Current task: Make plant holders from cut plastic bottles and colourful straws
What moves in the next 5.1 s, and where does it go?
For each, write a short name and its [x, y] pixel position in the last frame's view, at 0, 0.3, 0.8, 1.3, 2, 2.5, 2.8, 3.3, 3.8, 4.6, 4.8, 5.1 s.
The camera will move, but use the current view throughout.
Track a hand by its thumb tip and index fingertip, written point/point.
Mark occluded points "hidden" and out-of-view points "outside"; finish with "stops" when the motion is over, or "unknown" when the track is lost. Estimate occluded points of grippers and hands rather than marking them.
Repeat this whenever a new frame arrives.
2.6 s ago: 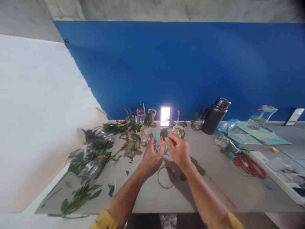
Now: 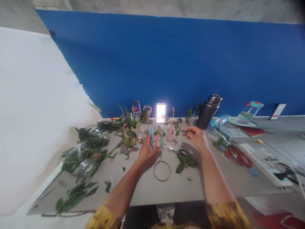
black-handled scissors: [178, 151] [178, 151] [178, 151] [178, 151] [178, 151] [178, 151] [178, 151] [178, 151] [178, 151] [186, 153] [199, 156] [185, 173]
leafy green sprig: [185, 162] [185, 162] [185, 162] [185, 162] [185, 162] [185, 162] [187, 162] [190, 162] [190, 167] [176, 163] [180, 156] [193, 150]
small leaf cutting with stem: [186, 133] [189, 121] [160, 116] [157, 119] [156, 120] [159, 130] [159, 130] [159, 130] [159, 130] [159, 130] [159, 130] hidden
right hand: [187, 132]/[184, 131] [191, 119]/[190, 117] [159, 117]/[157, 113] [158, 119]/[155, 116] [157, 121]/[154, 118] [177, 119]/[176, 122] [172, 164]/[171, 168] [194, 160]/[194, 162] [189, 167]/[191, 168] [188, 158]/[188, 159] [200, 165]/[191, 160] [184, 184]/[186, 186]

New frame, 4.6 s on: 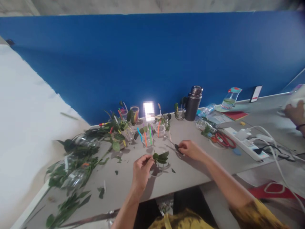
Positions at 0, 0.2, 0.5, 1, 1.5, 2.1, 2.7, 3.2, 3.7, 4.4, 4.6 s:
black-handled scissors: [177, 147] [187, 147] [175, 166] [173, 158] [171, 145] [168, 153] [170, 152] [172, 143] [168, 130] [172, 128] [169, 128]
leafy green sprig: [160, 158] [163, 151] [167, 142] [168, 135] [168, 131] [184, 133] stops
single green leaf: hidden hidden hidden hidden hidden [153, 144] [161, 139] [162, 139] [159, 135] [159, 127] [160, 119]
left hand: [156, 158]/[156, 160] [159, 154]/[159, 152] [161, 148]/[163, 148] [163, 143]/[165, 144] [166, 136]/[166, 137] [155, 146]/[156, 145] [162, 140]/[163, 141] [163, 138]/[163, 138] [159, 135]/[157, 133] [163, 128]/[162, 128] [163, 123]/[161, 121]
right hand: [178, 151]/[179, 151] [186, 155]/[180, 152] [172, 176]/[176, 177] [171, 162]/[176, 168] [167, 145]/[173, 155] [165, 157]/[170, 159] [167, 156]/[173, 159] [166, 146]/[171, 150] [161, 132]/[163, 130] [163, 129]/[165, 130] [163, 128]/[164, 132]

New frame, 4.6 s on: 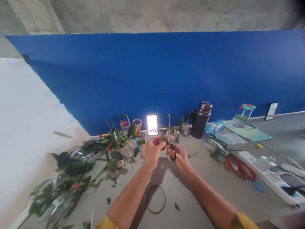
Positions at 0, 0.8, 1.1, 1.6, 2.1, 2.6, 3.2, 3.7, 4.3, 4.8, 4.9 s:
black-handled scissors: [173, 147] [169, 151] [169, 151] [169, 150] [169, 151] [170, 150] [171, 151] [174, 152] [169, 152] stops
single green leaf: [164, 137] [163, 133] [163, 132] [164, 133] [163, 133] [164, 137] [165, 136] [167, 137] [160, 132] [163, 135] [163, 135]
left hand: [168, 143]/[165, 139] [165, 136]/[162, 135] [164, 136]/[162, 135] [163, 134]/[162, 134] [161, 134]/[161, 132] [163, 135]/[163, 134] [166, 143]/[166, 136] [168, 135]/[168, 136] [157, 132]/[156, 133] [162, 134]/[161, 136] [162, 134]/[161, 135]
right hand: [167, 148]/[168, 153] [167, 153]/[168, 160] [165, 153]/[170, 162] [167, 154]/[169, 161] [166, 154]/[171, 161] [166, 154]/[172, 161] [166, 153]/[172, 160] [180, 154]/[174, 162] [169, 156]/[170, 163] [168, 155]/[170, 162] [167, 155]/[171, 163]

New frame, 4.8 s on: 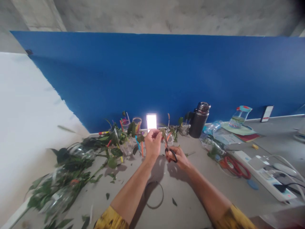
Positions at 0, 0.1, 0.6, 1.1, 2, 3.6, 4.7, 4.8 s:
black-handled scissors: [168, 149] [168, 149] [168, 149] [169, 149] [170, 148] [170, 148] [167, 153] [174, 146]
single green leaf: [163, 133] [162, 133] [162, 133] [163, 134] [165, 132] [166, 132] [147, 148] [156, 150]
left hand: [162, 132]/[161, 134] [161, 132]/[160, 133] [161, 132]/[160, 132] [160, 133]/[161, 133] [165, 138]/[163, 134] [170, 136]/[169, 138] [153, 143]/[151, 147] [159, 149]/[158, 153]
right hand: [167, 153]/[168, 160] [166, 152]/[169, 160] [166, 154]/[168, 160] [167, 153]/[169, 159] [164, 151]/[172, 156] [165, 150]/[171, 154] [161, 160]/[163, 158] [165, 151]/[168, 151]

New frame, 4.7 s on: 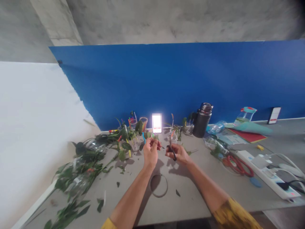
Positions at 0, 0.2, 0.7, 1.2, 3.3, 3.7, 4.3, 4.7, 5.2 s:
black-handled scissors: [171, 148] [178, 143] [174, 142] [171, 139] [161, 129] [169, 141] [170, 148] [173, 151] [175, 146]
single green leaf: [153, 142] [162, 144] [162, 144] [160, 139] [155, 129] stops
left hand: [158, 138]/[157, 142] [164, 143]/[163, 148] [162, 144]/[161, 146] [160, 144]/[160, 145] [157, 142]/[158, 149] [159, 142]/[160, 147] [161, 146]/[161, 148] [167, 150]/[165, 153] [166, 151]/[161, 157]
right hand: [166, 154]/[167, 153] [170, 146]/[172, 147] [166, 144]/[168, 143] [162, 140]/[165, 139] [158, 131]/[159, 131] [166, 143]/[168, 142] [170, 151]/[173, 149] [174, 151]/[176, 149] [173, 150]/[177, 150]

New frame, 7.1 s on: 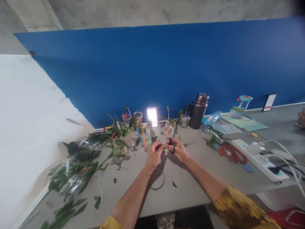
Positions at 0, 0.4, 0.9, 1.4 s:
left hand: [165, 145]/[165, 147] [163, 144]/[162, 146] [160, 141]/[159, 144] [160, 140]/[159, 145]
right hand: [165, 146]/[168, 145] [166, 145]/[165, 143] [167, 150]/[163, 154] [165, 147]/[169, 146]

